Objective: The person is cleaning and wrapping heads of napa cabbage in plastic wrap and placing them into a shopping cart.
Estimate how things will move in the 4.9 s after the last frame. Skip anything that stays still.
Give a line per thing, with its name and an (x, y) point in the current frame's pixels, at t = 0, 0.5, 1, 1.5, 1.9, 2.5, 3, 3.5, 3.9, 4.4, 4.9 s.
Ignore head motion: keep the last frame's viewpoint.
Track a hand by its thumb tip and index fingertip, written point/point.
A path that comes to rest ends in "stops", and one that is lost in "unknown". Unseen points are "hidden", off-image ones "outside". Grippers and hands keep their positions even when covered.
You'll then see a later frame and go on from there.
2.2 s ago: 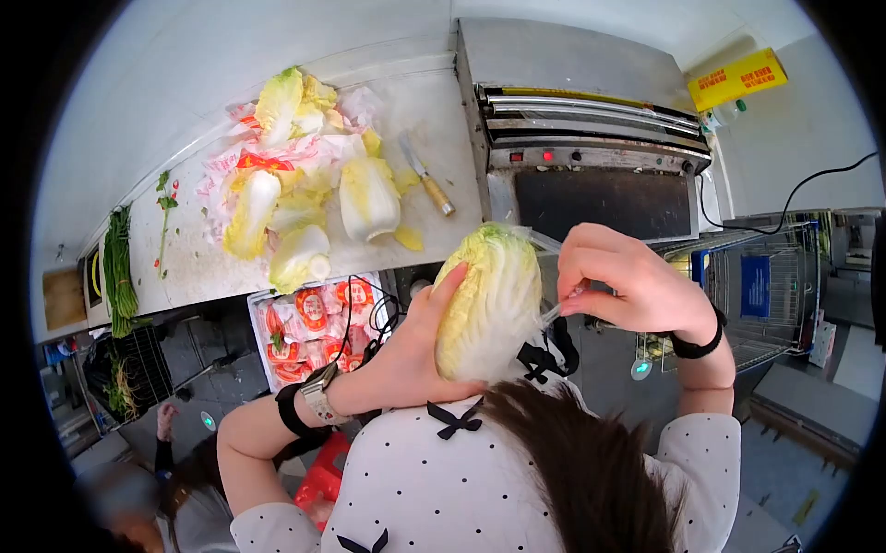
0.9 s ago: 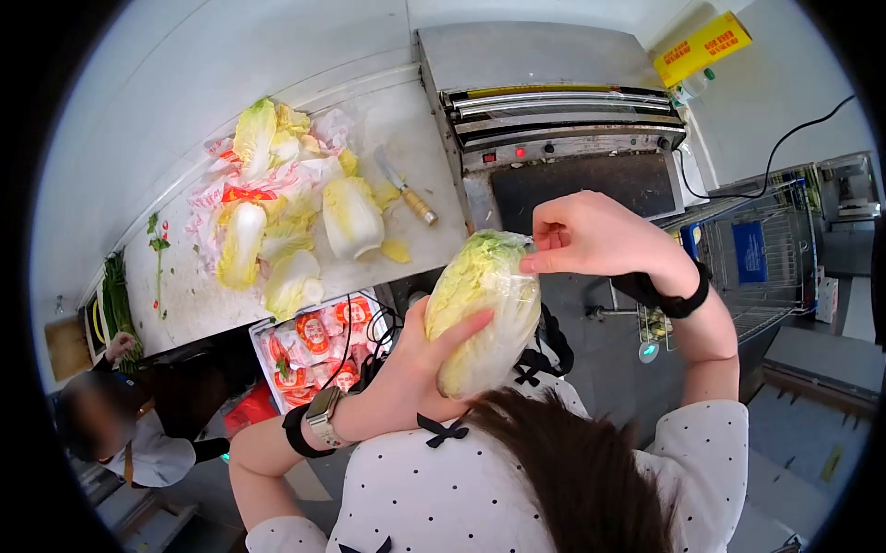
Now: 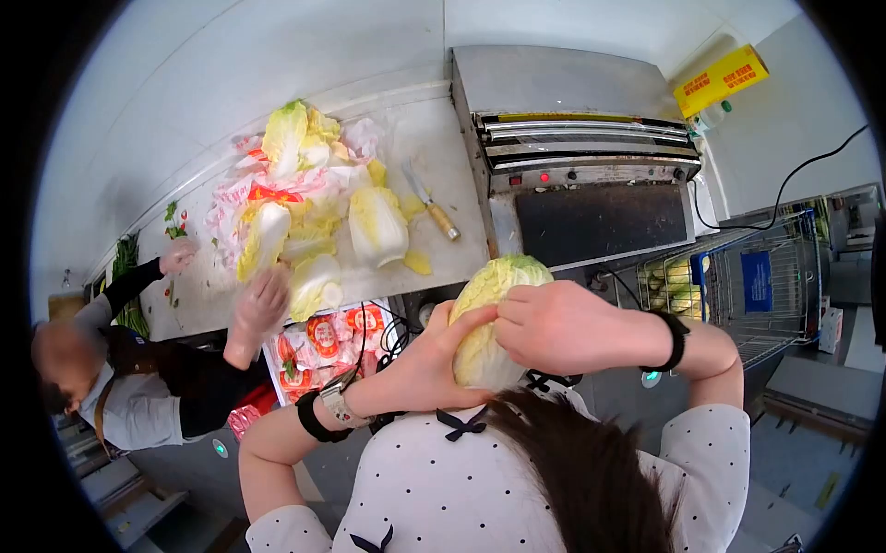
plastic-wrapped napa cabbage: (496, 321) (494, 305) (485, 314) (473, 280) (486, 262) (615, 228) (735, 263) (780, 305) (781, 318) (799, 300) (730, 280)
left hand: (485, 393)/(497, 306) (480, 384)/(504, 298) (483, 381)/(450, 262) (460, 354)/(424, 223) (437, 247)/(444, 201) (602, 196)/(629, 195) (720, 229)/(724, 235) (757, 239)/(739, 224) (748, 218)/(723, 198) (770, 225)/(746, 215) (757, 231)/(734, 221)
right hand: (520, 348)/(526, 336) (509, 371)/(502, 354) (497, 352)/(465, 274) (579, 259)/(508, 224) (528, 260)/(497, 232) (767, 299)/(723, 247) (750, 291)/(761, 264) (772, 317)/(753, 296) (770, 325)/(760, 320) (780, 308)/(781, 287) (729, 285)/(716, 286)

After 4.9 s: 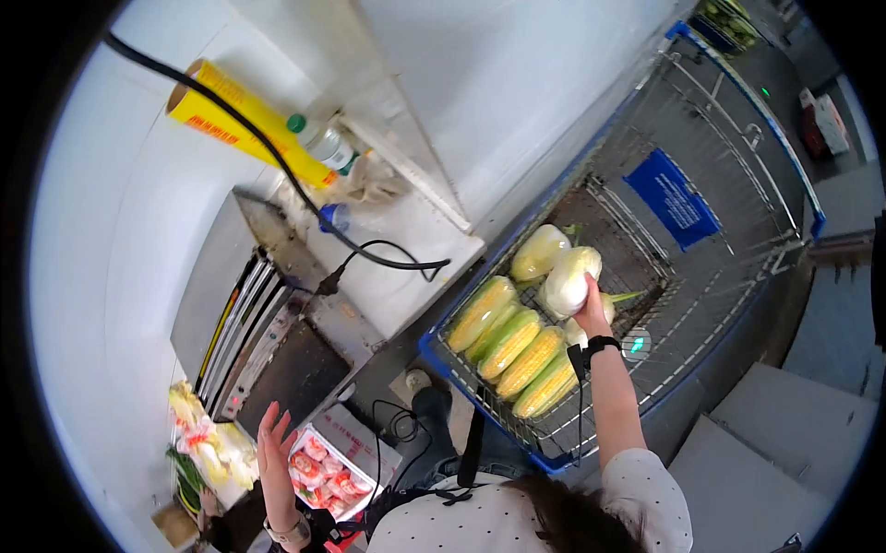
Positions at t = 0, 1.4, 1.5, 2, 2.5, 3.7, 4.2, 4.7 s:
plastic-wrapped napa cabbage: (569, 281) (267, 503) (267, 503) hidden hidden hidden hidden hidden
unwrapped napa cabbage: hidden (225, 435) (226, 434) (201, 499) (187, 503) (176, 502) (207, 517) (214, 473)
left hand: (262, 433)/(271, 407) (231, 447)/(214, 448) (232, 447)/(217, 447) (202, 527)/(200, 507) (191, 525)/(185, 512) (174, 526)/(165, 502) (192, 534)/(187, 513) outside
right hand: (588, 274)/(583, 273) (284, 488)/(279, 473) (258, 498)/(255, 486) (206, 526)/(191, 496) (199, 540)/(175, 503) (182, 510)/(160, 489) (198, 521)/(196, 503) (201, 492)/(204, 473)

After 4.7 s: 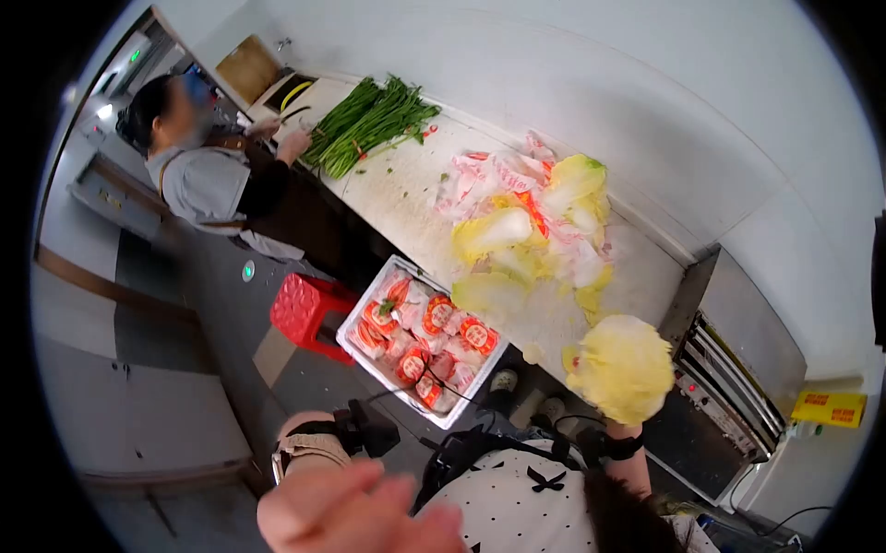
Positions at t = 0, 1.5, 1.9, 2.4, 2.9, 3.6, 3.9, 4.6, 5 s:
unwrapped napa cabbage: (622, 368) (363, 338) (402, 336) (462, 327) (464, 366) (486, 313) (500, 283) (551, 329) (551, 325)
wooden-handled knife: hidden hidden (540, 277) (570, 304) (615, 336) (573, 320) (604, 299) (581, 368) (563, 362)
left hand: outside (311, 345)/(370, 314) (357, 333)/(398, 312) (441, 330)/(450, 298) (448, 346)/(466, 339) (465, 301)/(476, 304) (484, 278)/(496, 255) (534, 352)/(556, 313) (543, 354)/(555, 310)
right hand: (641, 393)/(611, 338) (515, 294)/(510, 301) (538, 272)/(531, 289) (563, 292)/(560, 296) (596, 347)/(605, 339) (558, 330)/(554, 321) (590, 309)/(600, 305) (572, 374)/(586, 371) (563, 381)/(573, 377)

